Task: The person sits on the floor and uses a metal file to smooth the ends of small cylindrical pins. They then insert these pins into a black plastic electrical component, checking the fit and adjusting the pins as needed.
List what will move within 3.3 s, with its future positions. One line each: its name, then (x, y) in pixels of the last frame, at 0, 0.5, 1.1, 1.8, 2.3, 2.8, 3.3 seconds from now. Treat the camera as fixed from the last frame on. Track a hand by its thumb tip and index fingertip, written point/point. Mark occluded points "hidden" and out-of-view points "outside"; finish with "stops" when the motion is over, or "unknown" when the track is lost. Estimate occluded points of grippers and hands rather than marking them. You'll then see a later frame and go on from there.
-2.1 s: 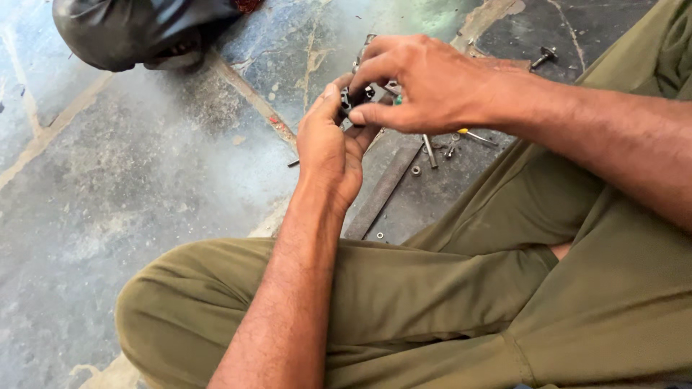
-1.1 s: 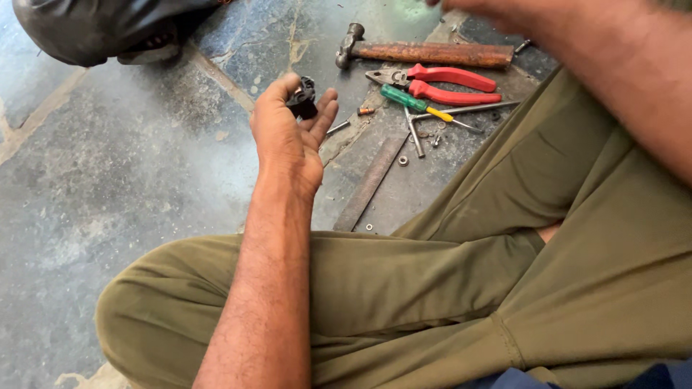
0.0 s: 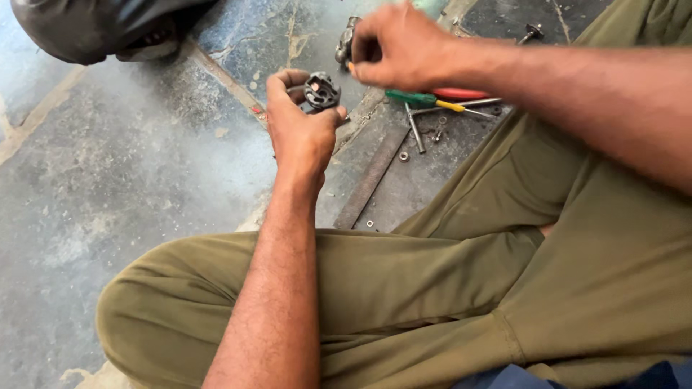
black plastic electrical component: (320, 92) (324, 61) (366, 127) stops
small copper pin: (350, 67) hidden hidden hidden (342, 45) stops
left hand: (343, 111)/(303, 76) (349, 85)/(301, 45) (371, 135)/(341, 105) (328, 41)/(337, 38) (324, 48)/(337, 48) stops
right hand: (355, 73)/(358, 62) (382, 30)/(378, 38) (372, 56)/(377, 61) (360, 54)/(369, 64) (352, 44)/(358, 57) (357, 46)/(366, 46) (372, 11)/(370, 35)

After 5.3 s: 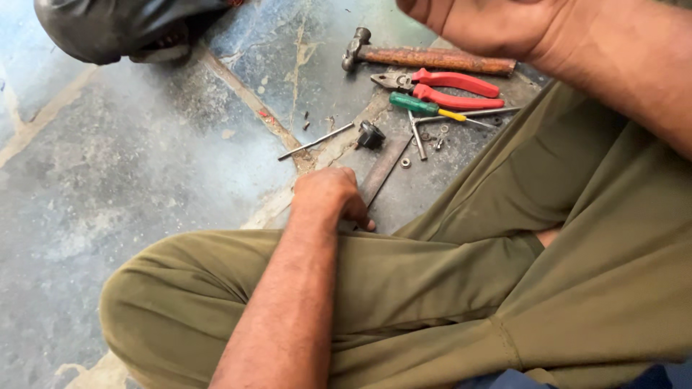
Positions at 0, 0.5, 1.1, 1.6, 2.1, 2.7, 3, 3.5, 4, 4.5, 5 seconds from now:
small copper pin: hidden hidden (364, 51) (359, 122) (361, 124) (364, 118) (360, 116) (357, 119) (362, 116) (370, 107) (364, 112)
flat metal file: (377, 179) (393, 172) (360, 126) (338, 133) (334, 122) (343, 116) (343, 116) (339, 120) (339, 117) (349, 110) (345, 112)
left hand: (368, 230)/(342, 208) (375, 216)/(351, 220) (339, 135)/(347, 146) (343, 125)/(350, 130) (318, 76)/(350, 126) (330, 112)/(342, 125) (327, 112)/(340, 124) (325, 115)/(336, 124) (322, 114)/(335, 130) (325, 107)/(339, 125) (325, 107)/(340, 126)

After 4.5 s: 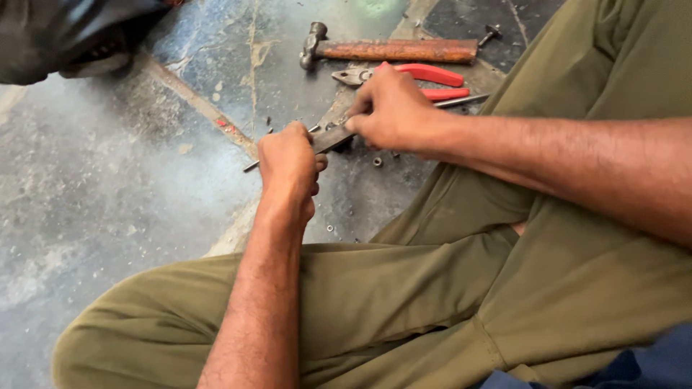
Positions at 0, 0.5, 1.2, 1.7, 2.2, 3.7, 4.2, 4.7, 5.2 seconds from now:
small copper pin: (347, 125) (342, 131) (329, 138) (324, 148) (335, 143) (357, 126) (345, 129) (339, 136) (338, 140)
right hand: (346, 124)/(352, 125) (343, 135)/(344, 134) (341, 137)/(346, 132) (339, 144)/(341, 138) (350, 140)/(352, 134) (354, 135)/(358, 126) (352, 135)/(357, 133) (353, 134)/(354, 127) (351, 137)/(353, 128)

